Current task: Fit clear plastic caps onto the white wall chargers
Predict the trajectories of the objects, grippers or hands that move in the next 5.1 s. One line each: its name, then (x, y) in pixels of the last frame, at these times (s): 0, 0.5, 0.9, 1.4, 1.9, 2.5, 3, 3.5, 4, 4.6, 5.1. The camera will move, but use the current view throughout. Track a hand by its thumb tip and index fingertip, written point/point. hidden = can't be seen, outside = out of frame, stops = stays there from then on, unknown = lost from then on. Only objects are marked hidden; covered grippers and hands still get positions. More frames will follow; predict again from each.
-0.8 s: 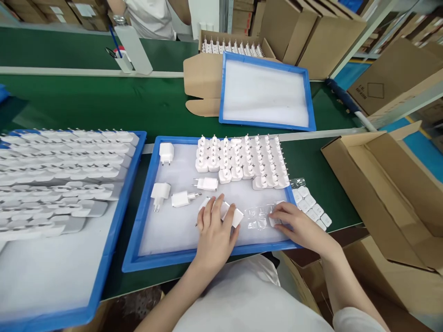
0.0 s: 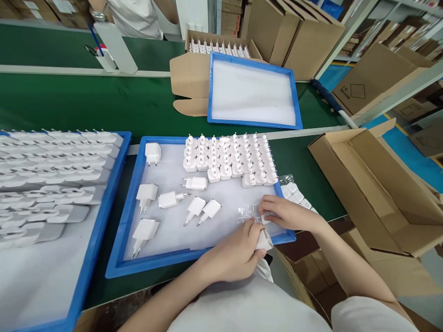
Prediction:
white wall charger: (263, 241) (259, 238) (258, 236) (239, 231) (222, 235) (212, 252) (218, 256) (220, 260) (220, 261) (218, 262) (214, 269)
square charger cap: hidden (271, 216) (293, 211) (270, 216) (272, 219) (247, 232) (217, 255) (220, 258) (219, 261) (220, 262) (215, 270)
left hand: (261, 251)/(266, 235) (259, 247)/(263, 231) (259, 246)/(261, 227) (242, 239)/(240, 226) (227, 246)/(222, 229) (237, 260)/(220, 241) (233, 256)/(227, 248) (235, 259)/(228, 253) (235, 266)/(230, 254) (235, 265)/(228, 254) (213, 271)/(232, 263)
right hand: (267, 217)/(263, 219) (276, 220)/(278, 224) (288, 209)/(289, 213) (267, 209)/(267, 212) (269, 213)/(269, 213) (247, 249)/(244, 229) (225, 266)/(210, 258) (228, 267)/(216, 264) (229, 265)/(217, 266) (234, 264)/(217, 266) (221, 291)/(225, 256)

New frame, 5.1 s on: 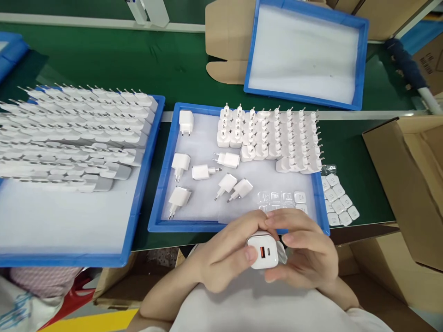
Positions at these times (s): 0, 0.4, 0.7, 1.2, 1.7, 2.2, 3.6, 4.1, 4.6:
white wall charger: (262, 250) (261, 246) (258, 243) (262, 239) (256, 236) (271, 221) hidden hidden hidden
white wall charger: (243, 188) (243, 188) (243, 188) (243, 188) (243, 188) (243, 188) (283, 216) (282, 215) (259, 209)
square charger cap: (263, 252) (262, 247) (260, 244) (263, 240) (256, 237) (271, 222) hidden hidden hidden
square charger cap: hidden hidden hidden hidden hidden hidden hidden (327, 189) (292, 201)
left hand: (265, 254)/(277, 247) (262, 242)/(275, 245) (272, 256)/(278, 237) (268, 248)/(277, 240) (256, 219)/(269, 234) (262, 217)/(257, 180) (284, 225)/(286, 208) (283, 223)/(286, 206) (263, 206)/(271, 204)
right hand: (269, 273)/(280, 242) (266, 264)/(261, 235) (266, 259)/(263, 230) (267, 248)/(259, 243) (261, 257)/(290, 212) (271, 220)/(268, 201) (291, 194)/(295, 197) (327, 184)/(317, 189) (294, 198)/(288, 201)

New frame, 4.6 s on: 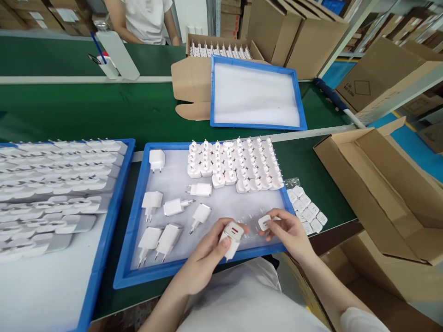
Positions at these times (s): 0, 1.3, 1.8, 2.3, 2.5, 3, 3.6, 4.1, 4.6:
white wall charger: (231, 238) (226, 265) (228, 267) (227, 268) (227, 268) (228, 265) (227, 268) (225, 266) (220, 261)
square charger cap: (264, 222) (226, 267) (228, 267) (226, 268) (226, 268) (229, 265) (227, 269) (225, 265) (220, 261)
left hand: (233, 235)/(245, 229) (236, 270)/(236, 256) (238, 268)/(238, 258) (239, 270)/(238, 258) (240, 272)/(238, 260) (230, 294)/(242, 252) (228, 278)/(241, 256) (218, 253)/(235, 258) (223, 246)/(230, 256)
right hand: (265, 220)/(262, 223) (242, 273)/(226, 272) (239, 275)/(223, 270) (240, 275)/(225, 273) (239, 275)/(224, 270) (243, 272)/(235, 266) (241, 272)/(235, 270) (238, 265)/(226, 270) (231, 269)/(229, 247)

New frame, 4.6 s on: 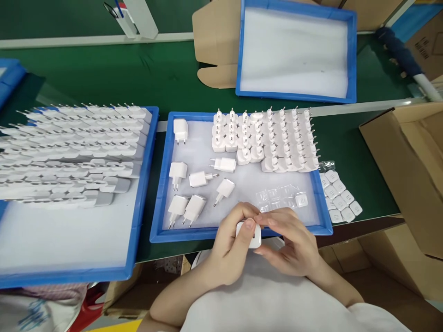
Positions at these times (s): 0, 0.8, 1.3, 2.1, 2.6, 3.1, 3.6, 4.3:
white wall charger: (249, 234) (257, 174) hidden hidden hidden hidden hidden hidden
white wall charger: (225, 188) (223, 184) (273, 218) (285, 211) (285, 209) (285, 210) (255, 202) (258, 233)
square charger cap: (301, 199) (301, 199) (301, 199) (301, 199) (304, 202) (336, 208) (311, 210) (310, 222)
left hand: (254, 221)/(258, 231) (233, 192)/(229, 178) (272, 224)/(278, 209) (285, 218)/(289, 206) (284, 216)/(287, 205) (285, 216)/(288, 204) (257, 204)/(256, 192) (268, 250)/(257, 216)
right hand: (260, 243)/(265, 223) (262, 177)/(252, 174) (299, 191)/(293, 185) (299, 202)/(290, 201) (300, 202)/(296, 207) (336, 209)/(336, 213) (293, 203)/(291, 204) (297, 219)/(298, 213)

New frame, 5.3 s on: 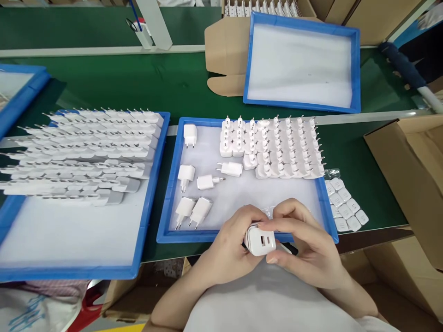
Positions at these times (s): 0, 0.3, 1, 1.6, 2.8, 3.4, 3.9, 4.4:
white wall charger: (257, 240) (259, 240) (257, 241) (256, 248) (273, 322) outside (270, 318) (118, 287)
square charger cap: (263, 241) (262, 240) (257, 243) (253, 253) outside hidden outside (88, 322)
left hand: (273, 243)/(267, 234) (278, 246)/(268, 234) (274, 247)/(267, 236) (254, 251)/(271, 240) outside/(270, 295) outside outside/(274, 290) (125, 287)/(131, 271)
right hand: (271, 258)/(260, 228) (270, 257)/(261, 227) (267, 253)/(259, 226) (267, 262)/(263, 238) (282, 323)/outside outside unknown

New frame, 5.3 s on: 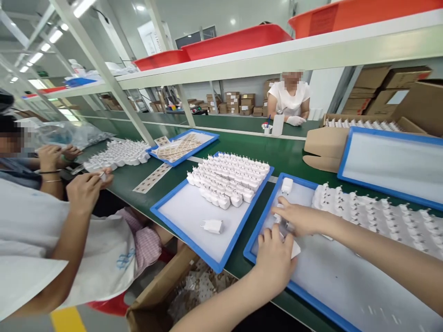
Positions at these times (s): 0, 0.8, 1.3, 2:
white wall charger: (326, 223) (326, 223) (326, 223) (314, 219)
left hand: (293, 258)/(288, 242) (188, 202)/(185, 197) (192, 190)/(189, 184) (299, 185)/(293, 176)
right hand: (297, 233)/(276, 220) (180, 236)/(176, 223) (183, 227)/(187, 215) (326, 226)/(315, 220)

